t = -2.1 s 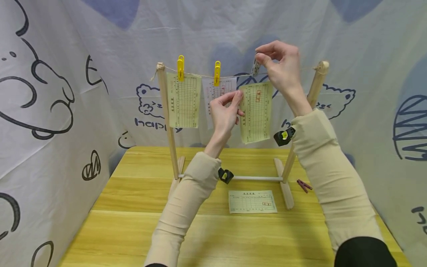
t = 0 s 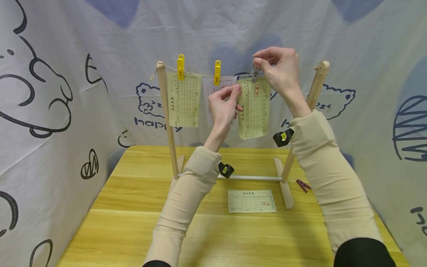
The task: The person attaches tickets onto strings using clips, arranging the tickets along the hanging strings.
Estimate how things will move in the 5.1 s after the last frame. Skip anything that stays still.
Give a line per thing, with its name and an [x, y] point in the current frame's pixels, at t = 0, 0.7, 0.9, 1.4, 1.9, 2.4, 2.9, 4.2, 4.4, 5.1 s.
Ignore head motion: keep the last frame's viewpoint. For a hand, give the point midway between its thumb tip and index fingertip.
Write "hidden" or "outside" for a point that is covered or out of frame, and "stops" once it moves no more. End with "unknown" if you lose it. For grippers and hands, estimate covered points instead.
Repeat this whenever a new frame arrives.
left hand: [238, 88] [238, 86] [238, 86] [238, 87] [236, 92] [232, 100] [231, 102] [232, 138] [232, 145] [234, 161]
right hand: [250, 62] [249, 63] [249, 64] [248, 65] [249, 67] [249, 67] [248, 68] [268, 92] [271, 105] [275, 143]

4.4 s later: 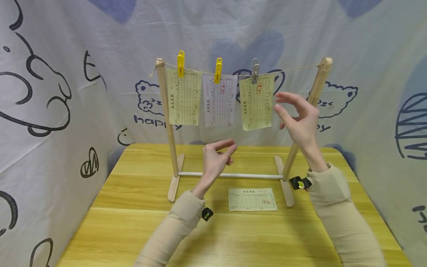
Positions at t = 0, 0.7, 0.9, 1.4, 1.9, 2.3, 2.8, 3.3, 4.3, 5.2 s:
yellow-green paper ticket: [253, 200] [253, 200] [253, 200] [253, 200] [253, 200] [253, 200] [252, 201] [246, 202] [231, 202] [231, 201]
left hand: [233, 143] [234, 159] [237, 165] [246, 175] [257, 182] [261, 186] [259, 189] [256, 192] [242, 191] [243, 193]
right hand: [272, 103] [276, 141] [281, 150] [298, 166] [303, 176] [302, 179] [300, 182] stops

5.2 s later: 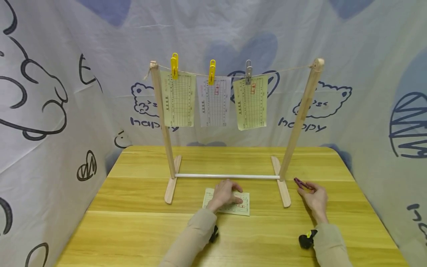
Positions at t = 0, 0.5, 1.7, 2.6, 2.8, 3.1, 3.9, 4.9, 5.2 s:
yellow-green paper ticket: [227, 202] [227, 202] [227, 202] [228, 202] [228, 202] [229, 203] [235, 194] [252, 178] [255, 175]
purple clothespin: [301, 184] [301, 184] [301, 184] [301, 183] [302, 182] [302, 181] [306, 176] [309, 163] [310, 158]
left hand: [240, 194] [240, 194] [239, 194] [239, 192] [238, 191] [236, 188] [236, 173] [243, 163] [245, 160]
right hand: [296, 183] [296, 184] [296, 184] [297, 183] [297, 182] [297, 180] [304, 174] [309, 159] [311, 153]

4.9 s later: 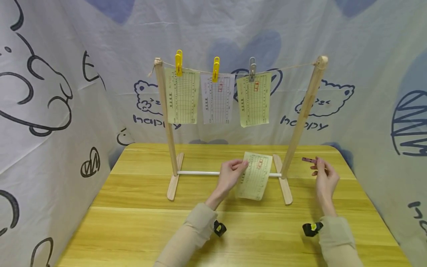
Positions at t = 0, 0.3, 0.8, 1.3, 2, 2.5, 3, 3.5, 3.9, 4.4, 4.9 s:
yellow-green paper ticket: [254, 176] [257, 173] [263, 167] [268, 160] [272, 153] [274, 147] [280, 138] [279, 133] [280, 125] [281, 118] [288, 108]
purple clothespin: [311, 161] [312, 155] [315, 146] [316, 135] [316, 120] [318, 106] [320, 86] [318, 73] [315, 68] [312, 64] [308, 61]
left hand: [245, 161] [247, 158] [251, 154] [256, 148] [258, 140] [260, 133] [261, 130] [261, 122] [263, 114] [264, 107] [269, 97]
right hand: [311, 156] [313, 151] [316, 142] [318, 129] [315, 116] [316, 102] [319, 83] [318, 71] [313, 65] [309, 59] [305, 54]

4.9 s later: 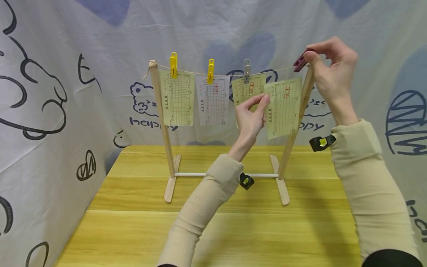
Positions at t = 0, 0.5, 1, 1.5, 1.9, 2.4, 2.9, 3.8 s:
purple clothespin: [302, 62] [297, 60] [295, 59] [292, 61] [291, 63] [290, 65] [290, 66] [288, 68]
left hand: [264, 98] [265, 92] [267, 89] stops
right hand: [299, 55] [294, 50] [289, 50] [286, 50] [286, 51] [284, 53] [283, 56] [282, 58]

